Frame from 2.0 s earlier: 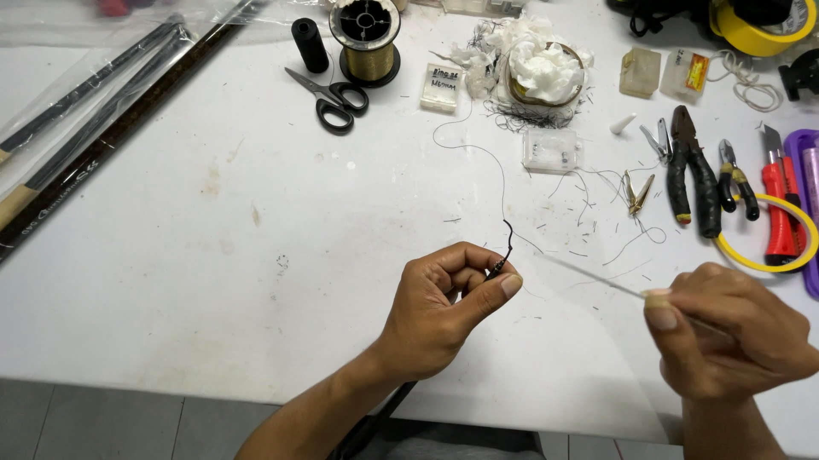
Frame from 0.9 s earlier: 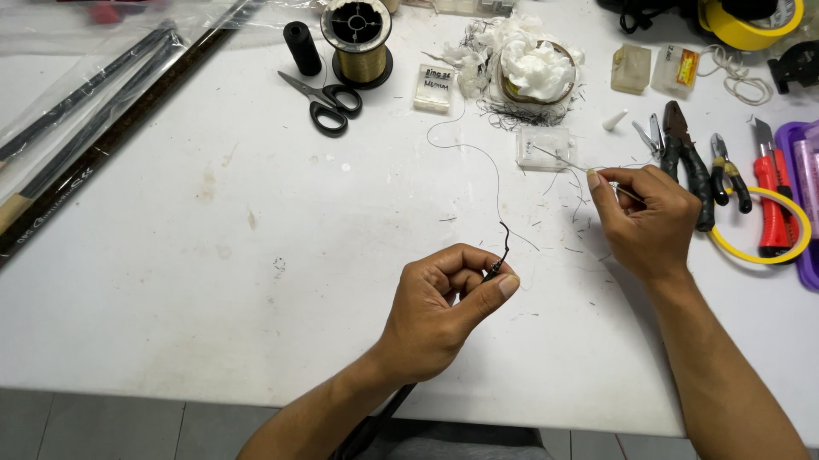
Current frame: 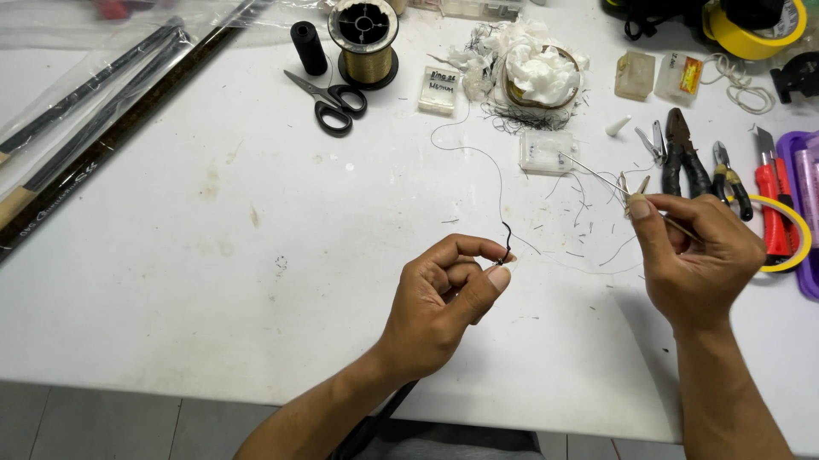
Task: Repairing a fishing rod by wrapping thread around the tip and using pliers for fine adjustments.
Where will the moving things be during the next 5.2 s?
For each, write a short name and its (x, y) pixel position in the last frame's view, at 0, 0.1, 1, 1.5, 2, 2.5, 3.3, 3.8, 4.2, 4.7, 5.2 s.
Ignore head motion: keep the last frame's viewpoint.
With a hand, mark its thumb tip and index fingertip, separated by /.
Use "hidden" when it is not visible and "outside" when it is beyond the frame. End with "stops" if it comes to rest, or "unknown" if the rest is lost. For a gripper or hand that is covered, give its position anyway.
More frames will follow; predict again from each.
black telescopic fishing rod: (456, 295) (455, 298) (496, 275) (497, 274) (498, 273) (497, 276) (493, 279) (491, 277) (447, 337) (454, 331) (454, 336)
long thin metal needle: (627, 195) (641, 208) (591, 307) (591, 305) (602, 309) (575, 185) (445, 146) (430, 131) stops
small metal nippers: (633, 194) (633, 194) (633, 194) (633, 194) (633, 194) (633, 194) (633, 194) (633, 194) (631, 196) (628, 198) (682, 200)
left hand: (501, 273)/(506, 265) (504, 279)/(506, 263) (504, 288)/(502, 251) (505, 288)/(503, 252) (505, 287)/(502, 252) (502, 290)/(495, 262) (496, 293)/(487, 258) (494, 292)/(492, 260) (494, 278)/(494, 261) (496, 274)/(495, 261) (513, 294)/(505, 260)
right hand: (639, 196)/(645, 201) (657, 217)/(666, 217) (620, 316)/(636, 311) (621, 315)/(636, 309) (636, 318)/(649, 311) (585, 206)/(586, 211) (453, 153)/(462, 172) (431, 132)/(449, 157) (596, 150)/(609, 173) (625, 187)/(637, 195) (679, 178)/(679, 197)

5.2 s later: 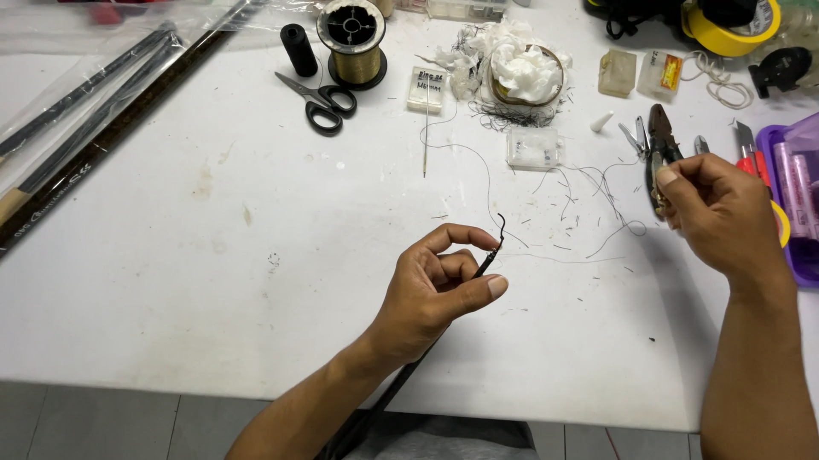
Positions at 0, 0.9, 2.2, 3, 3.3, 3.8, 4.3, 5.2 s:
black telescopic fishing rod: (445, 325) (448, 340) (455, 340) (455, 340) (452, 334) (442, 332) (433, 320) (472, 321)
small metal nippers: (665, 192) (559, 287) (545, 304) (573, 282) (652, 184) (643, 192) (634, 199) (634, 199)
left hand: (502, 282)/(494, 251) (516, 291)/(513, 294) (518, 307)/(515, 305) (520, 304)/(517, 306) (513, 296)/(506, 301) (508, 278)/(507, 281) (495, 262)/(490, 263) (503, 261)/(504, 224)
right hand: (663, 172)/(664, 190) (559, 318)/(613, 285) (550, 332)/(602, 319) (577, 308)/(640, 288) (639, 181)/(671, 154) (595, 204)/(589, 194) (528, 275)/(510, 279) (518, 285)/(505, 284)

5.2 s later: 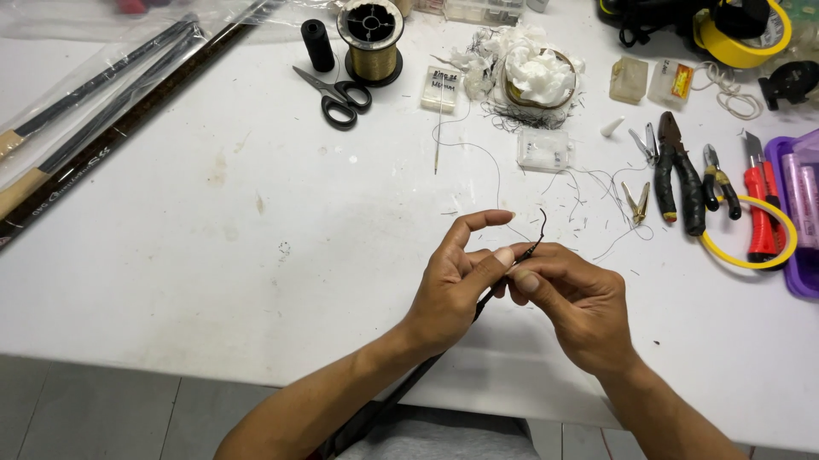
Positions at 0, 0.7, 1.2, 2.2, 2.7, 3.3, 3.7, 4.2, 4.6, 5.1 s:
black telescopic fishing rod: (476, 312) (491, 312) (543, 289) (527, 281) (526, 283) (533, 285) (535, 290) (536, 287) (537, 276) (535, 273)
left hand: (508, 253)/(511, 217) (501, 242)/(522, 263) (541, 297)/(545, 307) (533, 289)/(553, 253) (531, 290)/(554, 254) (533, 292)/(557, 259) (535, 294)/(562, 262) (536, 290)/(557, 270) (540, 282)/(537, 294) (538, 280)/(533, 291)
right hand: (522, 278)/(509, 276) (610, 197)/(601, 194) (706, 164)/(691, 163) (620, 222)/(608, 224) (609, 225)/(600, 219) (613, 223)/(612, 219) (615, 222)/(620, 217) (599, 230)/(607, 224) (588, 239)/(586, 234) (578, 248)/(566, 246)

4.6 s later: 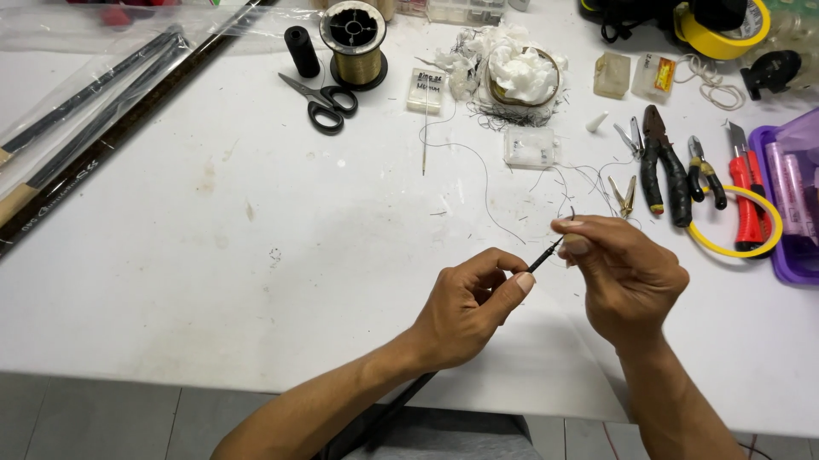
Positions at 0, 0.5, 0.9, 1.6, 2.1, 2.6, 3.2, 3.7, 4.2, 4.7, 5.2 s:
black telescopic fishing rod: (525, 273) (523, 271) (525, 273) (505, 290) (506, 287) (491, 275) (483, 275) (483, 289) stops
left hand: (527, 279)/(525, 291) (525, 278)/(521, 289) (526, 280)/(526, 291) (526, 291)/(524, 273) (523, 291)/(516, 260) (505, 275)/(501, 252) (500, 273)/(499, 256) (504, 278)/(500, 246) (506, 279)/(508, 252) stops
right hand: (574, 235)/(571, 230) (564, 244)/(553, 243) (560, 245)/(552, 246) (555, 247)/(545, 251) (539, 258)/(533, 262) (575, 276)/(579, 235) (559, 279)/(566, 279) (552, 279)/(554, 286) stops

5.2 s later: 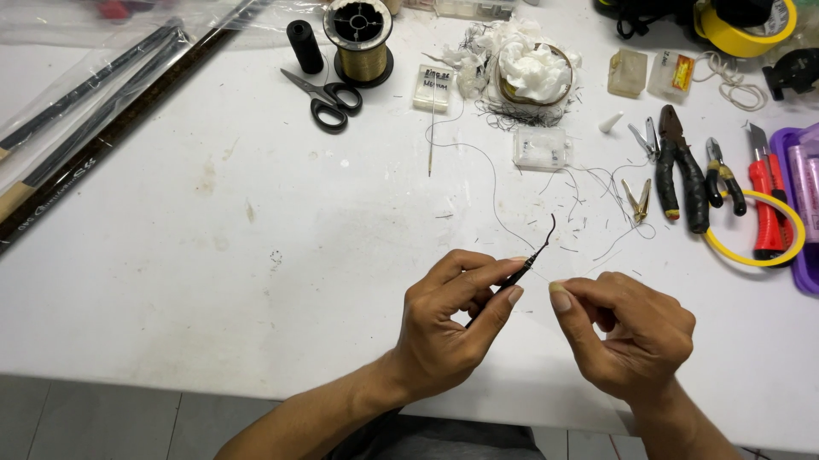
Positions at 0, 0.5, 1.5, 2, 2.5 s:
black telescopic fishing rod: (493, 298) (508, 288) (506, 302) (503, 301) (498, 298)
left hand: (515, 290)/(521, 262) (516, 299)/(521, 266) (523, 314)/(524, 280) (519, 311)/(523, 276) (513, 305)/(517, 273)
right hand: (561, 289)/(564, 295) (565, 286)/(567, 294) (526, 312)/(530, 318) (518, 318)/(522, 324) (467, 165)/(480, 169)

